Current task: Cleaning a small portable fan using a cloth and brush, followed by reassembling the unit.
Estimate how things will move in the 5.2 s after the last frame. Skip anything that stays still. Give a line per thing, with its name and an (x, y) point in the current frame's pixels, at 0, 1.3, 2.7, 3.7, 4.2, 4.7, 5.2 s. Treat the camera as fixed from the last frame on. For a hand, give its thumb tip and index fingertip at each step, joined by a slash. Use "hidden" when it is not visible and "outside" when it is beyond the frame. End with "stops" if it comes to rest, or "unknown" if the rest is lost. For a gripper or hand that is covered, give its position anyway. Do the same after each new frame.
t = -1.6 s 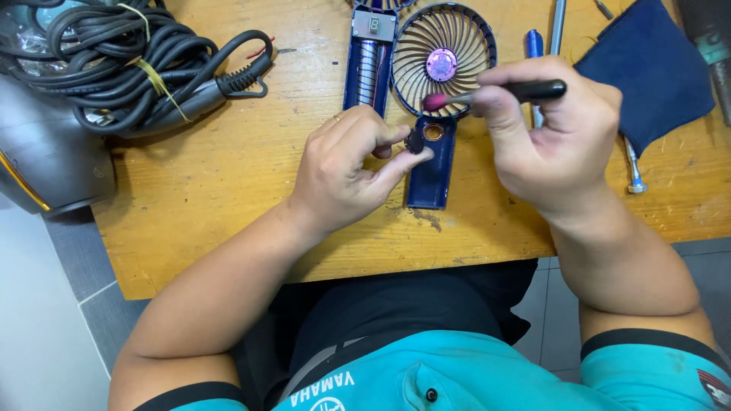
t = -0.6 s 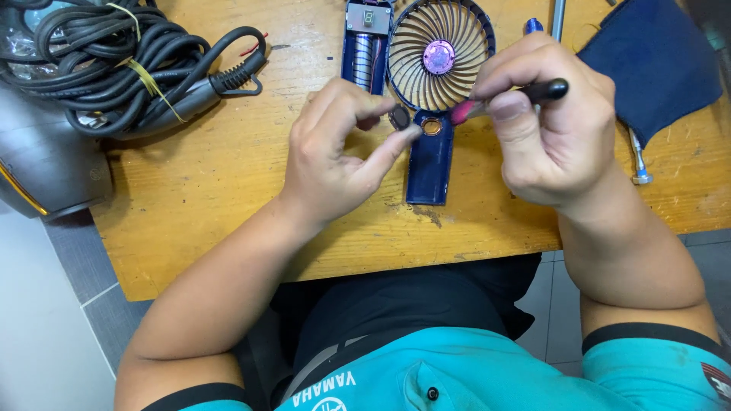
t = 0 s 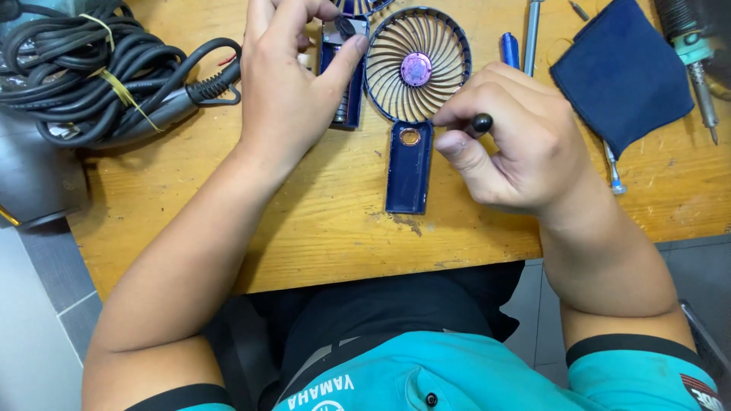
pink-bristled brush with black handle: (477, 123) (473, 127) (470, 140) (461, 144) (463, 144) (465, 148) (464, 152)
left hand: (359, 41)/(335, 20) (346, 43)/(349, 11) (355, 42)/(356, 19) stops
right hand: (443, 142)/(443, 123) (439, 136)/(445, 122) (434, 150)/(440, 127) (425, 155)/(435, 132) (425, 156)/(435, 133) (426, 158)/(435, 134) (425, 164)/(437, 136)

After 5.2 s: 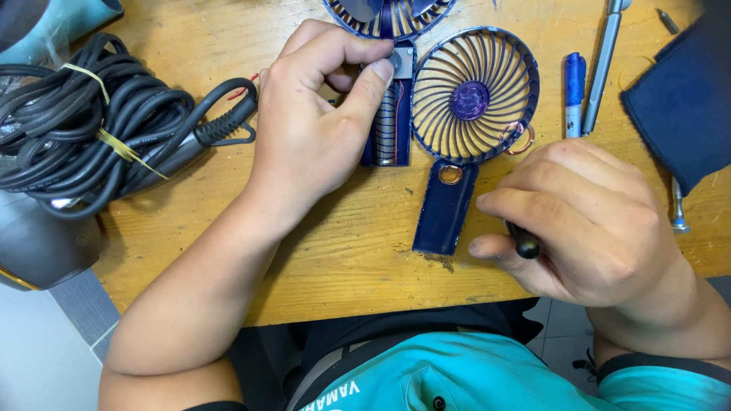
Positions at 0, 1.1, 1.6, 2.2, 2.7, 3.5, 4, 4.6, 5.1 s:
pink-bristled brush with black handle: (521, 237) (535, 220) (527, 211) (520, 212) (581, 197) (535, 195) (545, 207) (589, 170) (579, 187)
small round black button cap: (391, 62) (388, 66) (389, 68) (383, 68) (408, 104) (445, 158) (445, 166) (457, 185) (439, 176)
left hand: (387, 65)/(393, 54) (348, 84)/(364, 41) (393, 81)/(390, 46) (389, 79)/(388, 52) (423, 104)/(427, 92) (442, 172)/(464, 131) (445, 178)/(456, 139) (456, 206)/(464, 160) (427, 201)/(450, 146)
right hand: (474, 251)/(485, 205) (491, 235)/(495, 189) (488, 222)/(495, 183) (481, 227)/(490, 188) (544, 225)/(529, 171) (531, 215)/(527, 166) (549, 230)/(543, 172) (621, 182)/(560, 144) (616, 216)/(560, 161)

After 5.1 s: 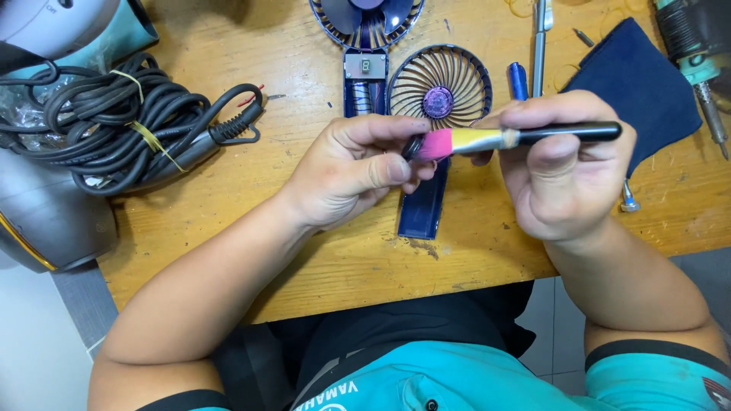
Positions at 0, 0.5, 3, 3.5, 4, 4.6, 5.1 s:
pink-bristled brush with black handle: (516, 137) (515, 164) hidden hidden (515, 147) (454, 141) (465, 153)
small round black button cap: (412, 148) (414, 152) hidden hidden (376, 135) (394, 126) (394, 142)
left hand: (405, 170)/(420, 125) (406, 172)/(421, 127) (409, 291)/(410, 283) (424, 315)/(429, 310) (372, 127)/(401, 136) (385, 129)/(420, 100) (423, 177)/(422, 131)
right hand: (541, 148)/(503, 124) (530, 185)/(504, 142) unknown

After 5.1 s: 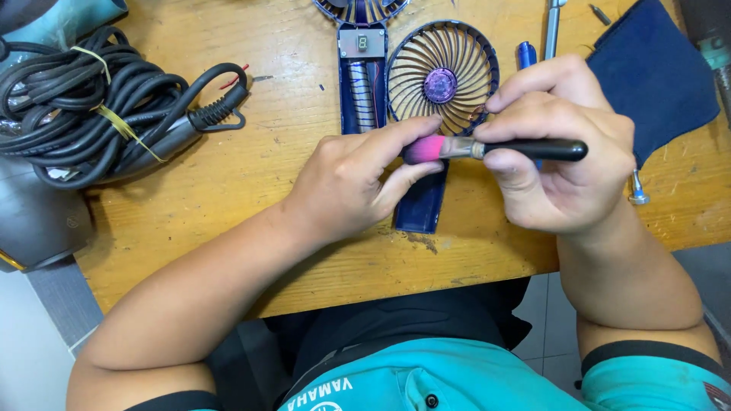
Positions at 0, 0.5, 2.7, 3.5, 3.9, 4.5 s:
pink-bristled brush with black handle: (493, 148) (568, 78) (578, 38) (578, 38) (548, 33) (486, 137)
small round black button cap: (402, 132) (402, 151) (493, 92) (428, 161) (413, 165) (407, 153)
left hand: (432, 170)/(433, 119) (428, 167)/(431, 129) outside (415, 195)/(415, 163) (408, 178)/(405, 172) (419, 162)/(393, 96)
right hand: (491, 165)/(480, 133) (581, 19)/(608, 19) (492, 105)/(482, 86) (447, 161)/(443, 153) (507, 67)/(524, 47) (463, 127)/(470, 105)

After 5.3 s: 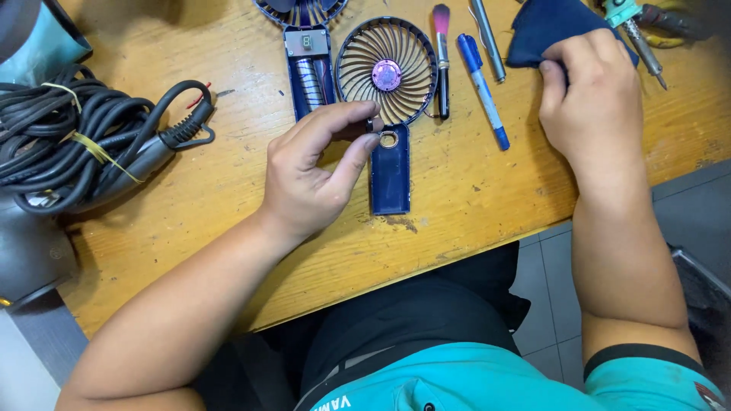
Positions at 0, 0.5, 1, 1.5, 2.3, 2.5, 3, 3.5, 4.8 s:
small round black button cap: (375, 123) hidden hidden hidden hidden hidden (364, 154) (369, 150) (363, 129)
dark blue cloth: (554, 32) (395, 172) (375, 153) (367, 107) (368, 133) (378, 142) (495, 78) (522, 33) (522, 33)
blue marker pen: (483, 92) (483, 92) (483, 92) (483, 92) (483, 92) (483, 92) (483, 78) (484, 68) (516, 74)
blue marker cap: (469, 53) (469, 53) (469, 53) (469, 53) (469, 53) (469, 53) (472, 58) (475, 62) (454, 36)
left hand: (375, 139)/(373, 109) (375, 167)/(365, 144) (383, 143)/(362, 105) (375, 157)/(369, 133) (368, 160)/(369, 138) (378, 167)/(369, 135) (380, 172)/(361, 140) (384, 168)/(368, 137) (375, 149)/(368, 110)
right hand: (556, 60)/(558, 53) (431, 143)/(426, 127) (386, 146)/(363, 131) (385, 113)/(375, 101) (388, 140)/(382, 150) (381, 145)/(392, 161) (542, 39)/(538, 87) (473, 79)/(479, 51) (466, 92)/(502, 22)

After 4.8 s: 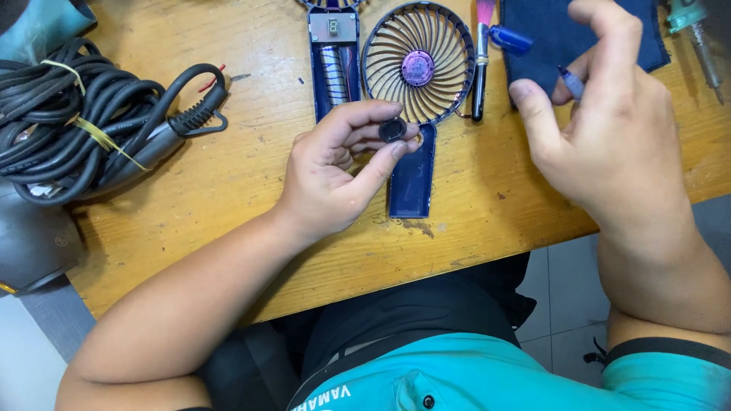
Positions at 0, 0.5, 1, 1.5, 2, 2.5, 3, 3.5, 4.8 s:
small round black button cap: (392, 130) (412, 129) (416, 145) (396, 118) (400, 123) (401, 128) (402, 129) (405, 129) (417, 142)
blue marker pen: (573, 85) (479, 107) (479, 116) (509, 107) (558, 121) (508, 158) (493, 159) (501, 151) (511, 136)
left hand: (402, 152)/(399, 110) (407, 156)/(398, 109) (415, 160)/(412, 131) (396, 143)/(387, 108) (402, 149)/(391, 113) (402, 152)/(389, 118) (404, 154)/(390, 119) (405, 151)/(396, 120) (412, 157)/(415, 134)
right hand: (508, 94)/(562, 18) (422, 127)/(442, 56) (429, 141)/(447, 68) (512, 74)/(514, 48) (494, 122)/(474, 105) (458, 169)/(461, 139) (444, 162)/(454, 141) (447, 159)/(451, 137) (446, 142)/(455, 137)

